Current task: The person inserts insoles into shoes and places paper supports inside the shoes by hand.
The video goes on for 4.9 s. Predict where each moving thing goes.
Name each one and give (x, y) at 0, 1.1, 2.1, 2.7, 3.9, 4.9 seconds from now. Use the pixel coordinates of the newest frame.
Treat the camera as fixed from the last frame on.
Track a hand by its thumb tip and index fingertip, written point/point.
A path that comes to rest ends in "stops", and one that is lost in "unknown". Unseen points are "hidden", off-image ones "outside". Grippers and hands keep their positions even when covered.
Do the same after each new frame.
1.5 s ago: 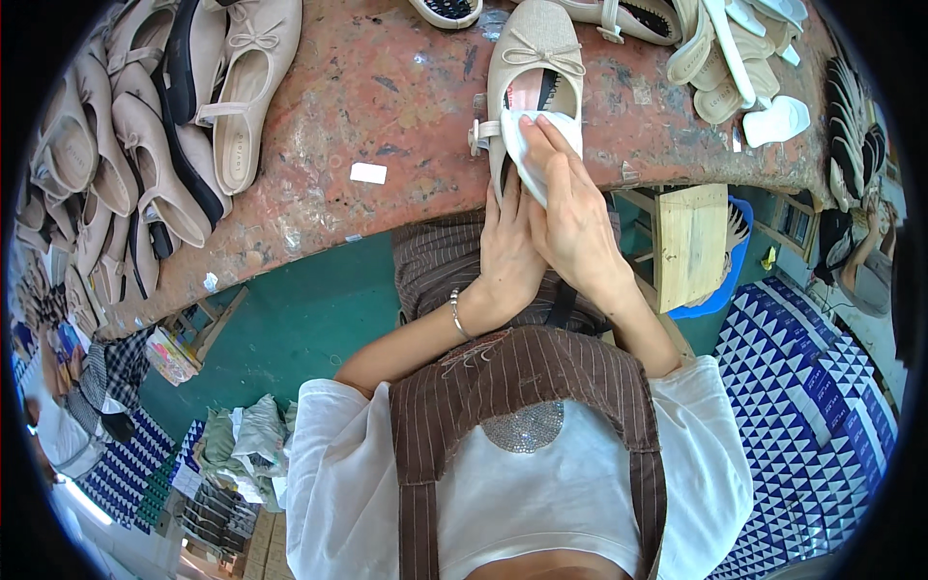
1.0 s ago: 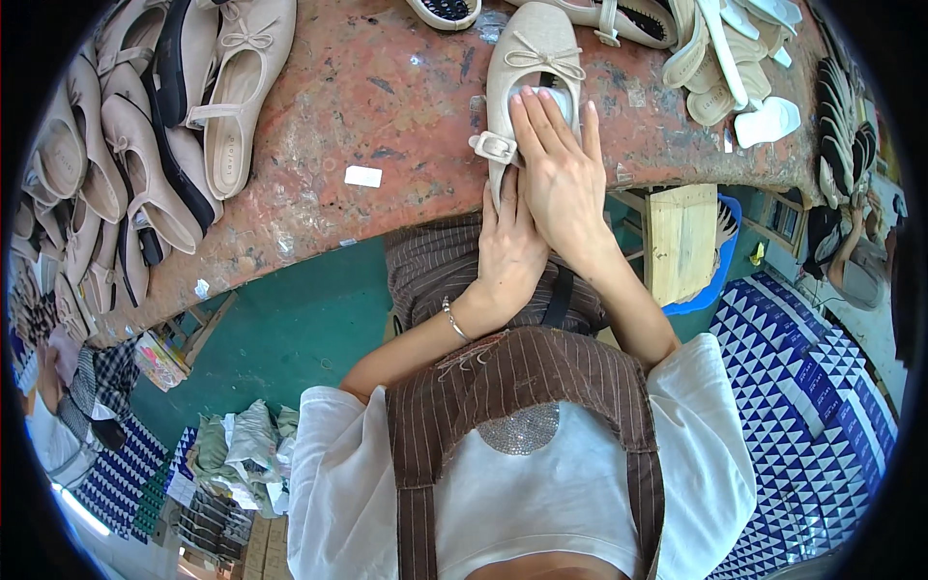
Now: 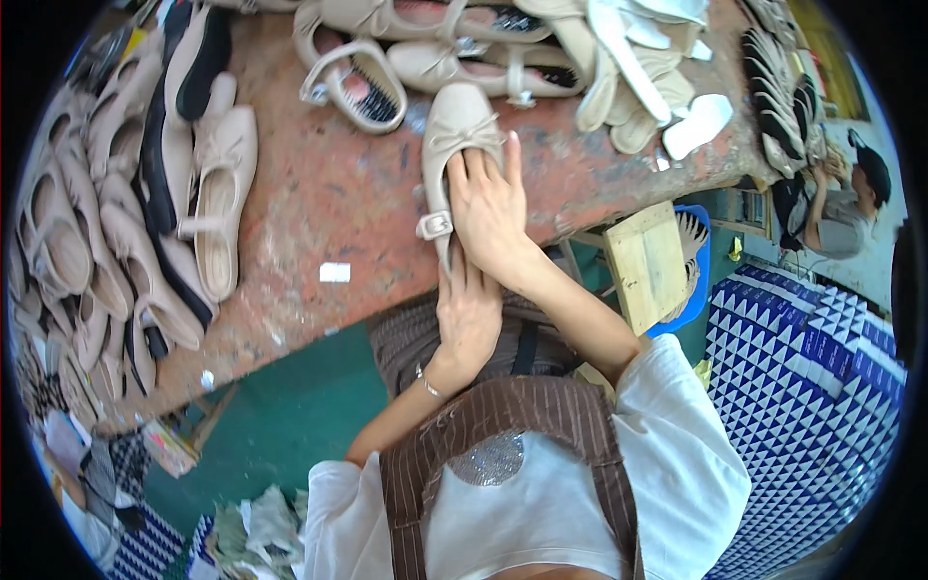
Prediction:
beige bow shoe: (351, 72) (340, 71) (413, 241) (400, 244) (434, 178) (419, 162)
beige and white insole: hidden (669, 65) (454, 234) (412, 245) (453, 244) (406, 203)
left hand: (488, 278)/(484, 240) (332, 97)/(304, 81) (367, 277)/(322, 267) (354, 256)/(328, 253) (498, 303)/(474, 254) (468, 297)/(461, 266)
right hand: (456, 181)/(455, 152) (707, 86)/(703, 46) (467, 252)/(442, 236) (404, 262)/(389, 254) (468, 280)/(459, 258) (420, 189)/(415, 171)

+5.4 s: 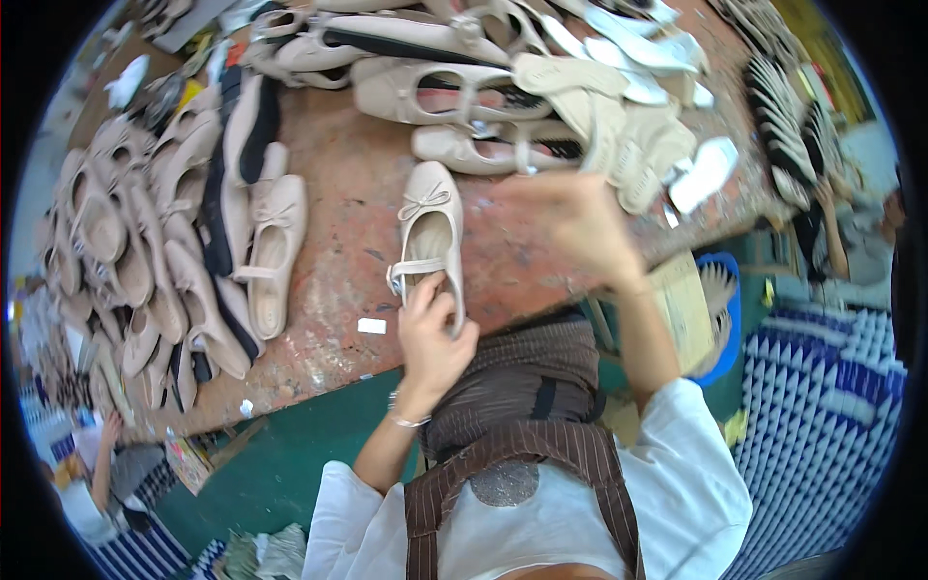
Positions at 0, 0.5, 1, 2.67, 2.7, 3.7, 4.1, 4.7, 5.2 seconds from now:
beige bow shoe: (431, 244) (127, 147) (333, 143) hidden hidden hidden hidden hidden hidden
beige bow shoe: (497, 148) (497, 148) (497, 148) (497, 148) (497, 148) (514, 151) (454, 249) (483, 238) (472, 297)
beige bow shoe: (450, 91) (450, 91) (450, 91) (450, 91) (450, 91) (450, 91) (486, 163) (324, 226) (344, 241)
beige and white insole: hidden hidden hidden (719, 167) (724, 168) (767, 206) (648, 204) (584, 254) (562, 260)
bunch of beige insoles: (568, 75) (583, 86) (648, 101) (684, 33) (691, 35) (547, 45) hidden hidden hidden
left hand: (464, 320)/(455, 310) (144, 146)/(127, 138) (345, 203)/(345, 178) (612, 47)/(645, 26) (616, 44)/(656, 31) (609, 182)/(576, 151) (447, 304)/(448, 296) (298, 260)/(305, 255) (426, 292)/(441, 257)
right hand: (532, 210)/(505, 191) (609, 110)/(590, 67) (663, 76)/(653, 64) (684, 40)/(696, 23) (698, 44)/(711, 29) (787, 179)/(760, 163) (673, 169)/(631, 165) (596, 228)/(559, 232) (567, 278)/(546, 261)

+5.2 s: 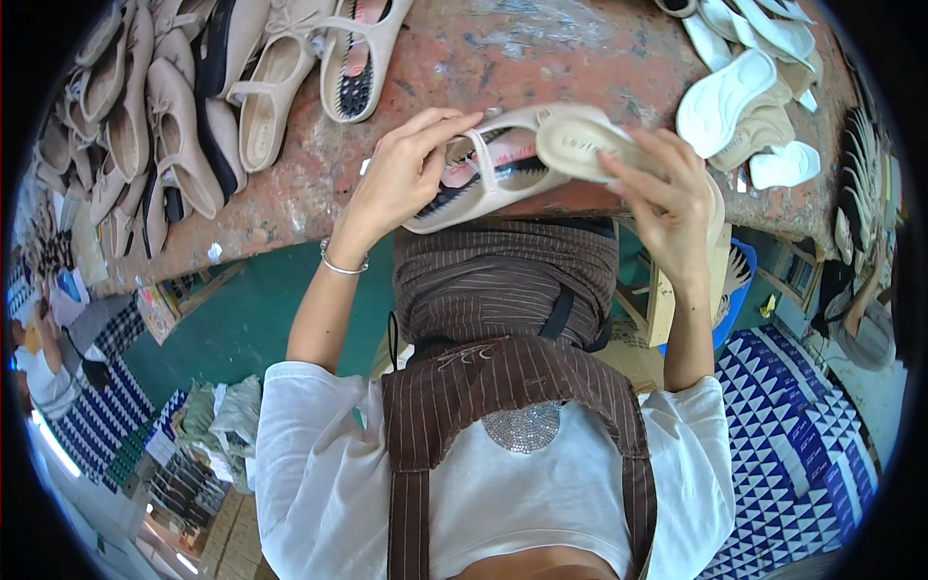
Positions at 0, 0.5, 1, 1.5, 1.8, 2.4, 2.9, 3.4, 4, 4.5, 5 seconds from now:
beige bow shoe: (500, 167) (488, 171) (485, 162) (488, 169) (495, 169) (536, 102) (535, 102) (529, 99) (507, 87) hidden hidden
beige bow shoe: (360, 51) (360, 51) (360, 51) (360, 51) (360, 51) (360, 51) (360, 51) (360, 51) (360, 51) (360, 51) (505, 164)
beige and white insole: (624, 159) (558, 178) (498, 165) (502, 171) (505, 171) (547, 162) (538, 116) (525, 104) (507, 87) hidden hidden
beige and white insole: (725, 101) (725, 101) (725, 101) (725, 101) (725, 101) (725, 101) (725, 101) (725, 101) (725, 101) (741, 124) (742, 168)
left hand: (445, 146)/(475, 109) (431, 190)/(382, 159) (430, 173)/(395, 147) (410, 151)/(402, 147) (401, 149)/(400, 148) (551, 243)/(549, 203) (541, 231)/(537, 188) (535, 229)/(541, 192) (513, 184)/(499, 180) (298, 38)/(273, 48) (459, 206)/(469, 199)
right hand: (621, 183)/(607, 154) (544, 200)/(527, 181) (474, 178)/(463, 168) (477, 188)/(440, 171) (515, 198)/(475, 167) (564, 188)/(563, 173) (542, 160)/(527, 112) (535, 115)/(535, 85) (662, 99)/(655, 78) (744, 123)/(754, 117) (774, 158)/(767, 115)

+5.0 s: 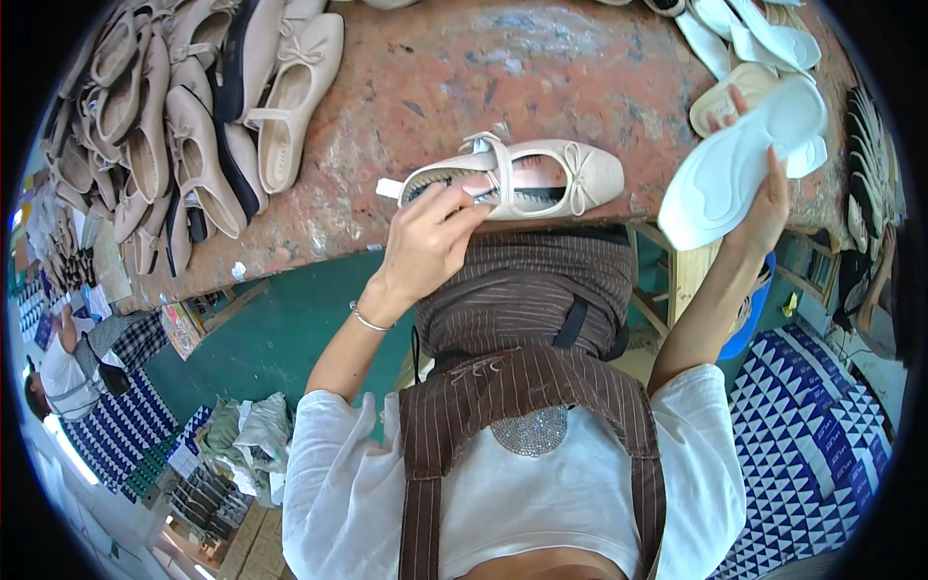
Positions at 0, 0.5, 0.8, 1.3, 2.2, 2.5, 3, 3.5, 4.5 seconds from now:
beige bow shoe: (510, 180) (511, 178) (510, 175) (511, 180) (532, 153) (553, 131) (557, 130) (556, 118) outside
beige and white insole: (741, 162) (538, 185) (515, 177) (501, 178) (526, 156) (545, 186) (549, 137) (490, 69) outside
left hand: (470, 223)/(478, 216) (454, 193)/(410, 163) (455, 195)/(415, 166) (449, 179)/(419, 165) (451, 196)/(442, 209) (552, 266)/(547, 228) (552, 249)/(554, 207) (553, 249)/(560, 207) unknown
right hand: (771, 148)/(760, 106) (538, 208)/(517, 193) (519, 194)/(509, 185) (494, 195)/(485, 187) (583, 99)/(575, 85) (559, 199)/(551, 181) (549, 161)/(547, 119) (547, 138)/(552, 113) (750, 119)/(740, 67)

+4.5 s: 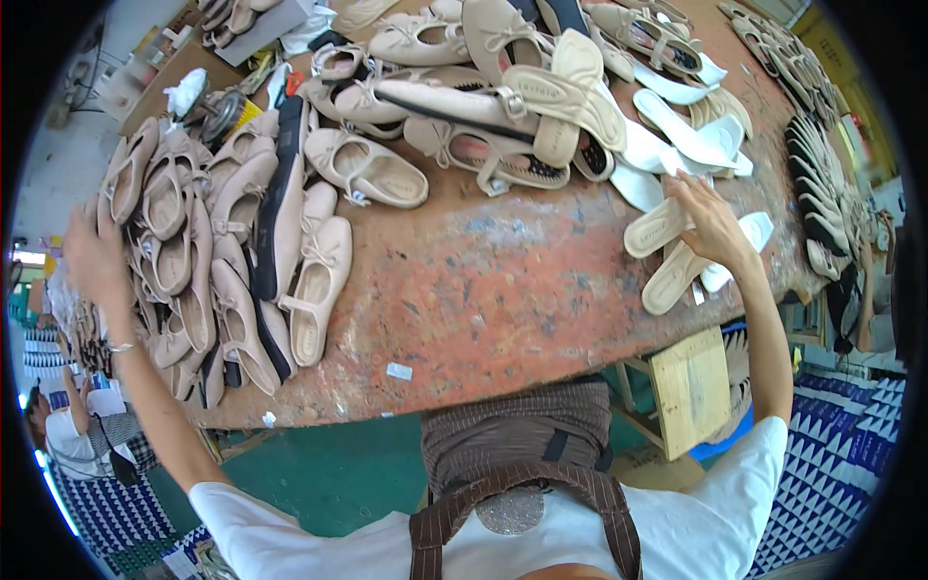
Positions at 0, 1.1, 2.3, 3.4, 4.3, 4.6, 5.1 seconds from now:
beige bow shoe: (452, 106) (436, 327) (475, 357) (493, 299) (493, 295) (491, 288) (128, 182)
beige and white insole: (667, 222) (603, 275) (475, 360) (495, 355) hidden hidden hidden
beige and white insole: hidden (554, 239) (554, 239) (554, 239) (554, 239) (554, 239) (570, 215)
left hand: (119, 200)/(98, 192) (405, 363)/(395, 331) (413, 359)/(404, 356) (531, 410)/(522, 371) (522, 400)/(520, 369) (529, 394)/(515, 359) (148, 251)/(134, 247)
right hand: (692, 233)/(674, 189) (610, 275)/(597, 233) (462, 375)/(441, 361) (511, 378)/(499, 356) (497, 311)/(491, 277) (492, 292)/(494, 292) (589, 236)/(590, 182)

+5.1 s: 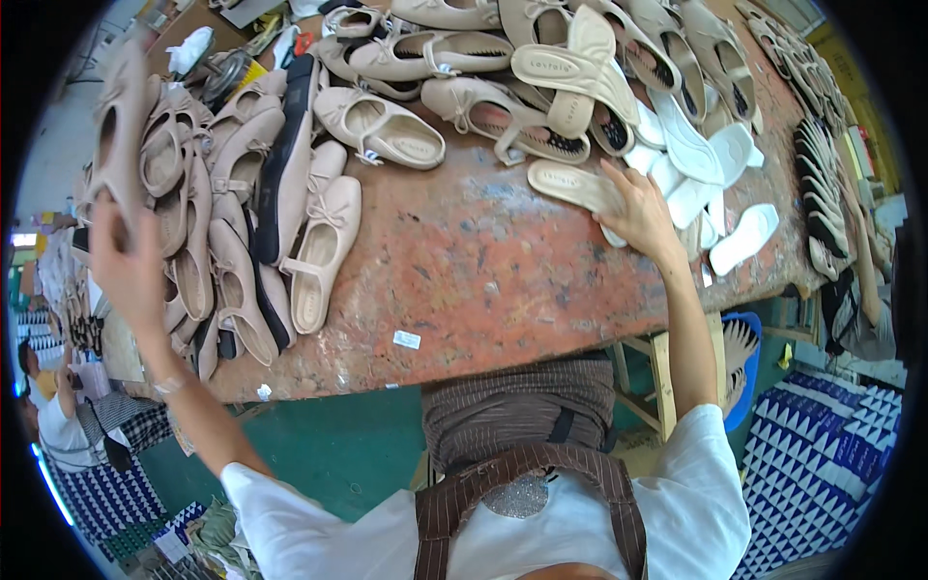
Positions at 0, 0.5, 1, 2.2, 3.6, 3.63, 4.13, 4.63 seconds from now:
beige bow shoe: (119, 138) (99, 136) stops
beige bow shoe: (505, 120) (505, 120) (505, 120) (477, 317) (509, 294) (513, 293) (507, 266) (506, 266)
beige and white insole: hidden (673, 188) (746, 244) (490, 328) (500, 301) (504, 299) (496, 282) hidden
beige and white insole: (587, 188) (657, 200) (613, 219) stops
left hand: (137, 216)/(121, 212) (647, 268)/(622, 192) (474, 74)/(433, 66) (421, 337)/(392, 318) (460, 360)/(449, 359) (480, 370)/(467, 370) (524, 375)/(515, 338) (519, 371)/(513, 336)
right hand: (602, 212)/(605, 159) (666, 198)/(665, 170) (757, 244)/(742, 196) (494, 340)/(480, 329) (534, 250)/(528, 233) (544, 228)/(543, 210) (502, 294)/(494, 270) (507, 304)/(504, 271)

